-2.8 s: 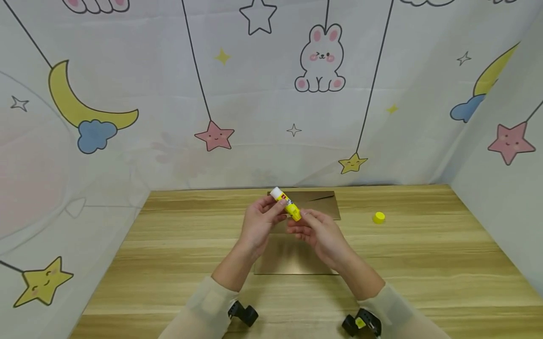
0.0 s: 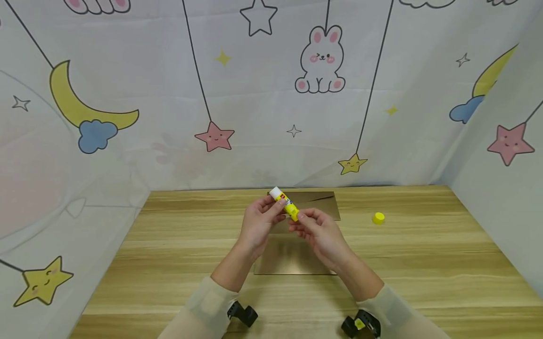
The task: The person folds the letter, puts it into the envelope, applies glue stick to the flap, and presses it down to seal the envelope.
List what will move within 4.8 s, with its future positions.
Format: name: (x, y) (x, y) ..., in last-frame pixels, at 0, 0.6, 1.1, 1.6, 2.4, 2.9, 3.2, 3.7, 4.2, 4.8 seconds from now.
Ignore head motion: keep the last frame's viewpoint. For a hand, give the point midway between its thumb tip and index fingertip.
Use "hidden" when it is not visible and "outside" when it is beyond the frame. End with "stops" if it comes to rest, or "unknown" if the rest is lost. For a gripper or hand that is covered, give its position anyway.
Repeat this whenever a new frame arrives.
yellow glue stick: (285, 203) (287, 204) (279, 202) (269, 202) (272, 216) (273, 219) (274, 220) (278, 222) (280, 224) (282, 223)
yellow glue stick cap: (378, 218) (378, 218) (378, 218) (379, 217) (379, 216) (373, 213) (356, 206) (322, 208) (305, 217) (301, 219)
left hand: (280, 198) (283, 199) (277, 196) (270, 200) (272, 215) (273, 219) (274, 220) (276, 222) stops
right hand: (292, 213) (290, 216) (306, 207) (344, 198) (368, 213) (364, 212) (348, 205) (317, 208) (300, 217) (297, 220)

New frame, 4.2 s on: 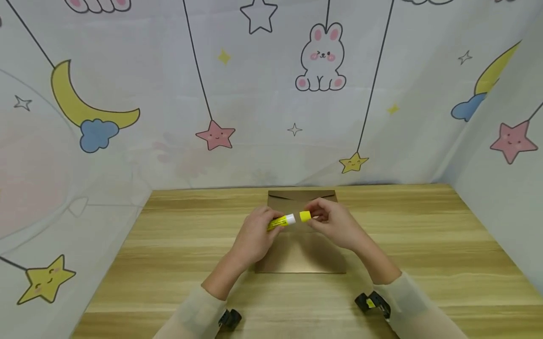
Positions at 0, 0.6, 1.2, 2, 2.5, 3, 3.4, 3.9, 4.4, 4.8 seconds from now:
yellow glue stick cap: (305, 216) (302, 218) (300, 219) (298, 219) stops

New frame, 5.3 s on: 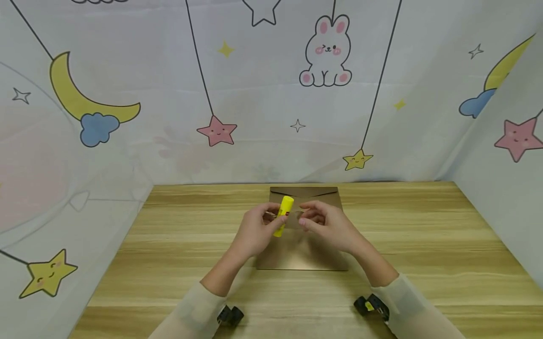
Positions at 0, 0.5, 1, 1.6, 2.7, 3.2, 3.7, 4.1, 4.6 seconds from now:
yellow glue stick: (283, 217) (285, 216) (290, 217) (293, 218) (340, 206) (370, 207) (383, 209) stops
yellow glue stick cap: (288, 202) (277, 201) (278, 207) (279, 208) (326, 197) (356, 198) (371, 203) stops
left hand: (281, 212) (280, 211) (284, 216) (285, 216) (275, 210) (266, 215) stops
right hand: (295, 214) (291, 216) (288, 221) (288, 222) (335, 211) (362, 209) (377, 213) stops

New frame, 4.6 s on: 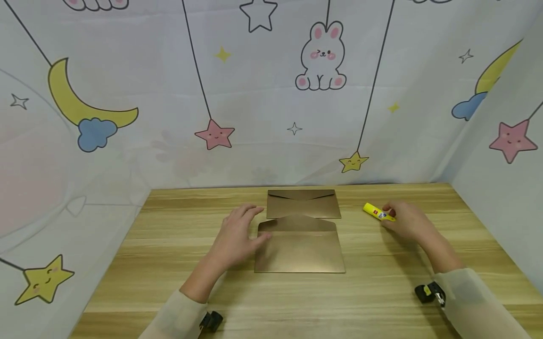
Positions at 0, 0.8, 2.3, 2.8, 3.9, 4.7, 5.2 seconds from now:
left hand: (263, 221) (259, 215) (264, 222) (263, 227) (263, 238) (266, 244) (264, 248)
right hand: (375, 215) (355, 205) (321, 221) (322, 223) (321, 236) (291, 247) (284, 249)

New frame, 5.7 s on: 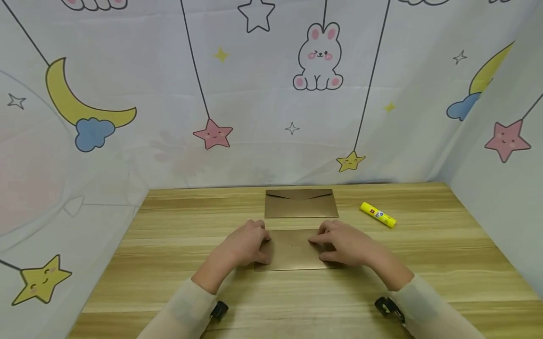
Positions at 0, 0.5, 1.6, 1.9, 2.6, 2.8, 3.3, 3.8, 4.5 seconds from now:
left hand: (265, 252) (269, 251) (298, 255) (285, 253) (275, 250) (275, 250) (276, 250) (275, 250) (269, 250)
right hand: (309, 247) (313, 246) (312, 246) (312, 246) (289, 246) (285, 246) (293, 248) (308, 248) (314, 247)

